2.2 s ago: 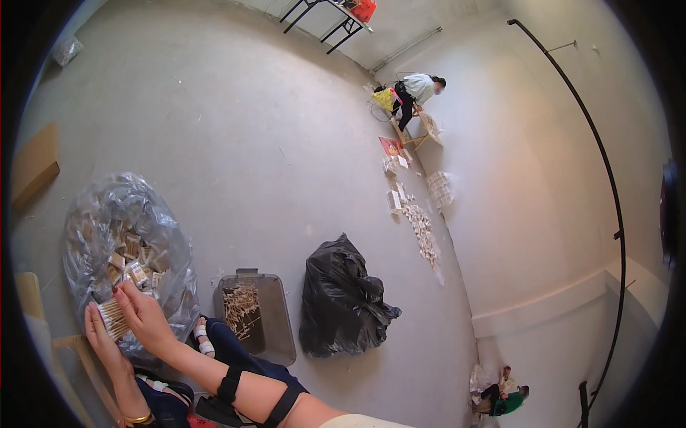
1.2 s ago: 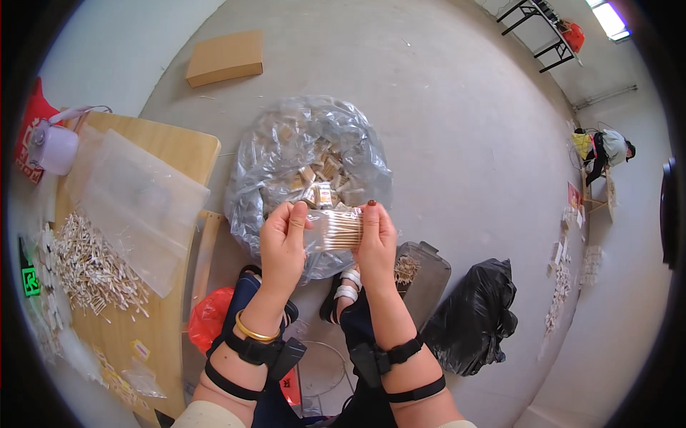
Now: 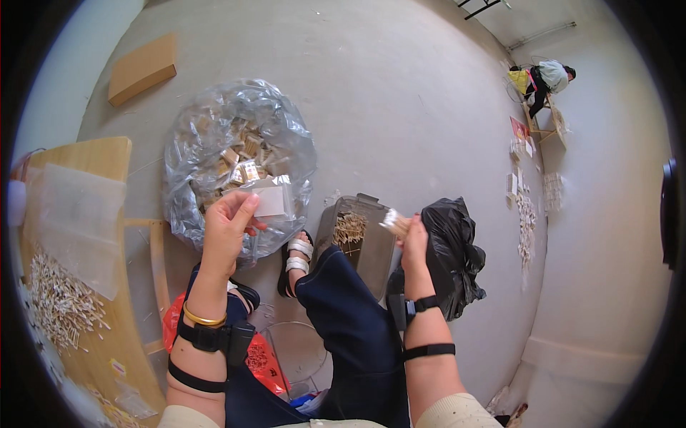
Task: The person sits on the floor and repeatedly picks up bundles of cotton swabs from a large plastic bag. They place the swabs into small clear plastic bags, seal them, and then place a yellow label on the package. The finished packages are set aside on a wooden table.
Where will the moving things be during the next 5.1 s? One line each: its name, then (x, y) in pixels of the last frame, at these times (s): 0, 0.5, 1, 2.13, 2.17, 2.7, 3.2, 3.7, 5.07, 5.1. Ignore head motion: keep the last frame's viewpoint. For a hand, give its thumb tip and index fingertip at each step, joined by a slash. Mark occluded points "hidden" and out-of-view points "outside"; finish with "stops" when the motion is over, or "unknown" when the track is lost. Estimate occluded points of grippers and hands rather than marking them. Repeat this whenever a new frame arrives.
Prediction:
small clear plastic bag: (271, 199) (279, 199) (268, 225) (136, 391) (136, 390) (134, 402) stops
yellow paper label with white back: (269, 201) (275, 200) (271, 231) (121, 365) (120, 368) stops
bundle of cotton swabs: hidden hidden hidden hidden hidden hidden (212, 196) (242, 162) (65, 55) (72, 51)
small clear plastic bag: hidden hidden hidden hidden hidden hidden (212, 196) (242, 162) (65, 54) (72, 51)
yellow paper label with white back: hidden hidden hidden hidden hidden hidden hidden (259, 175) (249, 187) (249, 184)
left hand: (255, 196)/(259, 203) (261, 196)/(267, 202) (250, 229)/(245, 238) (136, 399)/(124, 397) (137, 400)/(124, 399) (150, 409)/(116, 398) (235, 268)/(240, 248) (252, 239)/(250, 229) (244, 192)/(225, 170) (244, 190)/(224, 169)
right hand: (414, 216)/(401, 220) (351, 203)/(342, 205) (285, 225)/(295, 217) (122, 356)/(121, 354) (118, 360)/(116, 359) (143, 333)/(136, 329) (272, 206)/(267, 206) (260, 187)/(267, 183) (275, 177)/(275, 175) (275, 177)/(275, 174)

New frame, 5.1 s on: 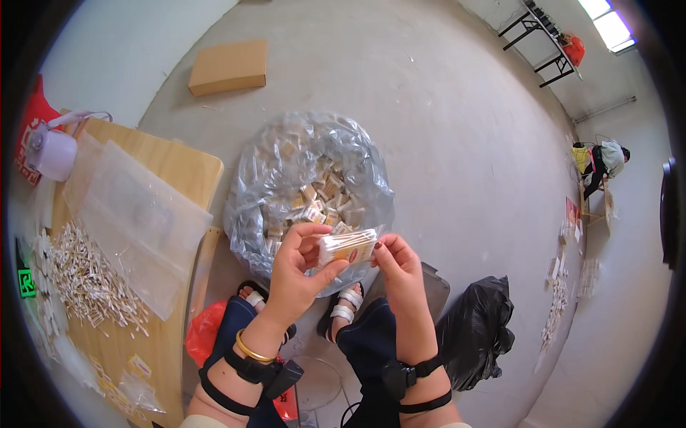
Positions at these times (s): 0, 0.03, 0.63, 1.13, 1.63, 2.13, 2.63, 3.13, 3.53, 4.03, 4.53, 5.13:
bundle of cotton swabs: (347, 247) (353, 223) (429, 204) (394, 210) (402, 222) (403, 226) (341, 205) (395, 201) (390, 210) (397, 219) (414, 219) (419, 216)
small clear plastic bag: (349, 247) (356, 223) (429, 204) (394, 210) (402, 222) (403, 226) (343, 206) (395, 202) (390, 212) (401, 219) (414, 219) (416, 216)
yellow paper label with white back: (348, 255) (349, 252) hidden hidden hidden hidden (310, 228) (315, 234) (318, 239) (323, 246) (339, 253) (347, 254)
left hand: (347, 263)/(330, 233) (346, 261)/(330, 233) (361, 270)/(370, 249) (350, 263)/(341, 230) (356, 267)/(345, 242) (355, 276)/(348, 256) (309, 226)/(288, 208) (341, 247)/(333, 244) (331, 244)/(327, 245) (297, 221)/(320, 241) (319, 231)/(327, 248) (323, 232)/(322, 242)
right hand: (374, 250)/(373, 247) (373, 249)/(372, 244) (353, 257)/(352, 244) (360, 270)/(361, 242) (364, 273)/(359, 246) (367, 275)/(366, 249) (344, 249)/(340, 244) (340, 253)/(349, 252) (343, 256)/(350, 258) (370, 247)/(369, 250) (368, 228)/(359, 232) (376, 226)/(361, 237)

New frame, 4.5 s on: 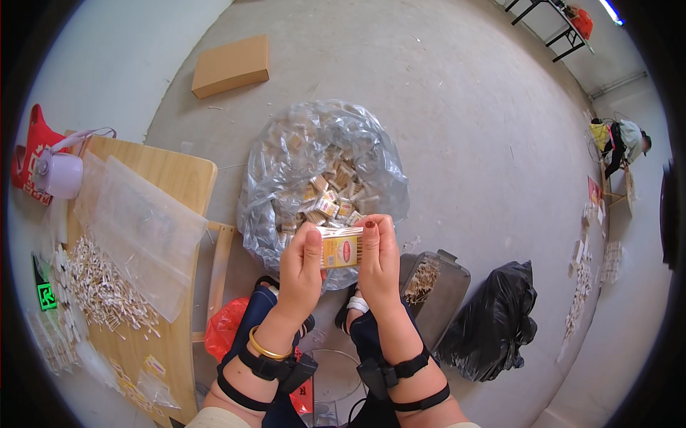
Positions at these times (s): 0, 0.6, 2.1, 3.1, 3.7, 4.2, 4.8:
bundle of cotton swabs: (341, 247) (347, 246) (353, 247) (353, 246) (363, 240) stops
yellow paper label with white back: (340, 251) (348, 253) (357, 250) (350, 252) (363, 243) (351, 249) (347, 247)
left hand: (315, 230)/(328, 247) (322, 231)/(322, 241) (310, 228)/(324, 235) (317, 238)/(318, 246) (307, 231)/(297, 222) (333, 236)/(318, 231) (343, 241)/(330, 240)
right hand: (370, 224)/(361, 228) (377, 222)/(363, 233) (387, 220)/(365, 230) (383, 221)/(366, 234) (395, 216)/(377, 228) (385, 220)/(369, 231) (386, 216)/(376, 226)

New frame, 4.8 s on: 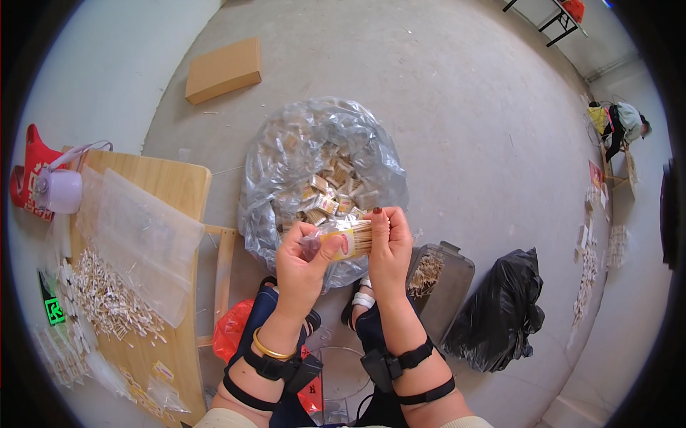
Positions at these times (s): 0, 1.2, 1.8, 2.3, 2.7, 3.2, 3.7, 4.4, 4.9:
small clear plastic bag: (327, 243) (332, 261) (264, 409) outside (163, 400) (168, 394) (171, 384) (161, 393) (165, 395)
yellow paper label with white back: (341, 244) (339, 265) (273, 422) outside (176, 365) (163, 371) stops
left hand: (338, 239)/(325, 238) (322, 256)/(317, 259) (259, 413)/(252, 404) outside/(193, 427) (159, 409)/(160, 405) (158, 401)/(163, 397) (162, 392)/(153, 388) (192, 381)/(155, 369) outside/(172, 427)
right hand: (381, 211)/(371, 221) (467, 286)/(458, 288) (299, 402)/(288, 391) (217, 423)/(225, 421) (181, 358)/(183, 348) (176, 391)/(180, 384) (190, 382)/(194, 376) (336, 340)/(324, 335) (443, 334)/(434, 329)

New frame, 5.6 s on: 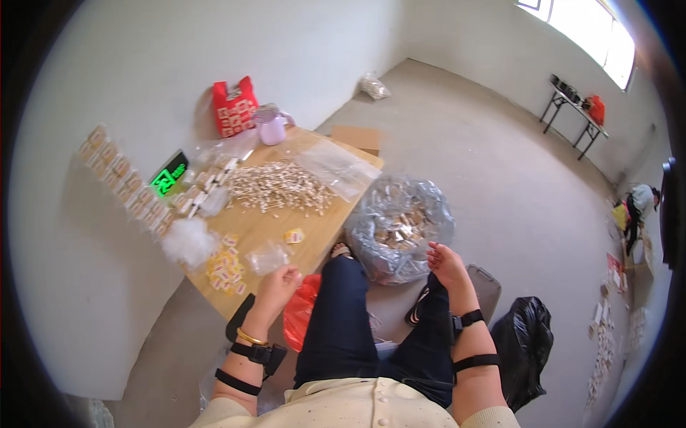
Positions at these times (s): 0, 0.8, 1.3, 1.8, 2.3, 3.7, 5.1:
bundle of cotton swabs: hidden hidden hidden (404, 234) (429, 216) (431, 208) (425, 206)
small clear plastic bag: hidden hidden hidden (404, 234) (428, 216) (430, 209) (428, 206)
left hand: (301, 276)/(297, 272) (424, 190)/(425, 193) (403, 198)/(406, 201) (410, 207)/(411, 209) (427, 216)/(418, 220) (425, 213)/(423, 216) (418, 193)/(419, 207)
right hand: (438, 247)/(430, 245) (435, 226)/(431, 226) (409, 250)/(410, 250) (406, 235)/(408, 237) (425, 220)/(428, 222) (431, 216)/(435, 215) (444, 206)/(439, 207)

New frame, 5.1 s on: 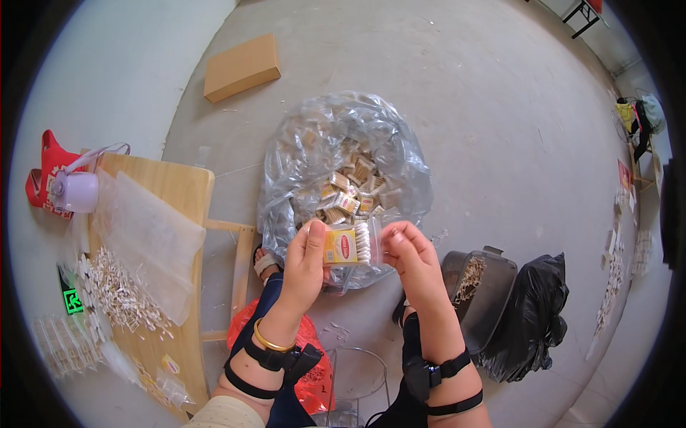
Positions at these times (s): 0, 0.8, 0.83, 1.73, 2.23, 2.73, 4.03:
bundle of cotton swabs: (345, 244) (362, 249) (363, 250) (378, 244) (376, 244) (363, 257) hidden
small clear plastic bag: (352, 243) (359, 249) (360, 249) (349, 244) (348, 244) (331, 252) (234, 383)
yellow paper label with white back: (341, 246) (365, 250) (366, 251) (385, 244) (382, 244) (357, 242) (238, 374)
left hand: (316, 224)/(333, 242) (343, 228)/(349, 216) (344, 227)/(351, 215) (332, 224)/(330, 209) (342, 247)/(345, 230) (355, 242)/(350, 244) (226, 380)/(235, 365)
right hand: (393, 232)/(382, 232) (390, 225)/(377, 235) (392, 225)/(377, 235) (413, 217)/(396, 231) (405, 216)/(391, 232) (383, 221)/(369, 238) (493, 306)/(480, 305)

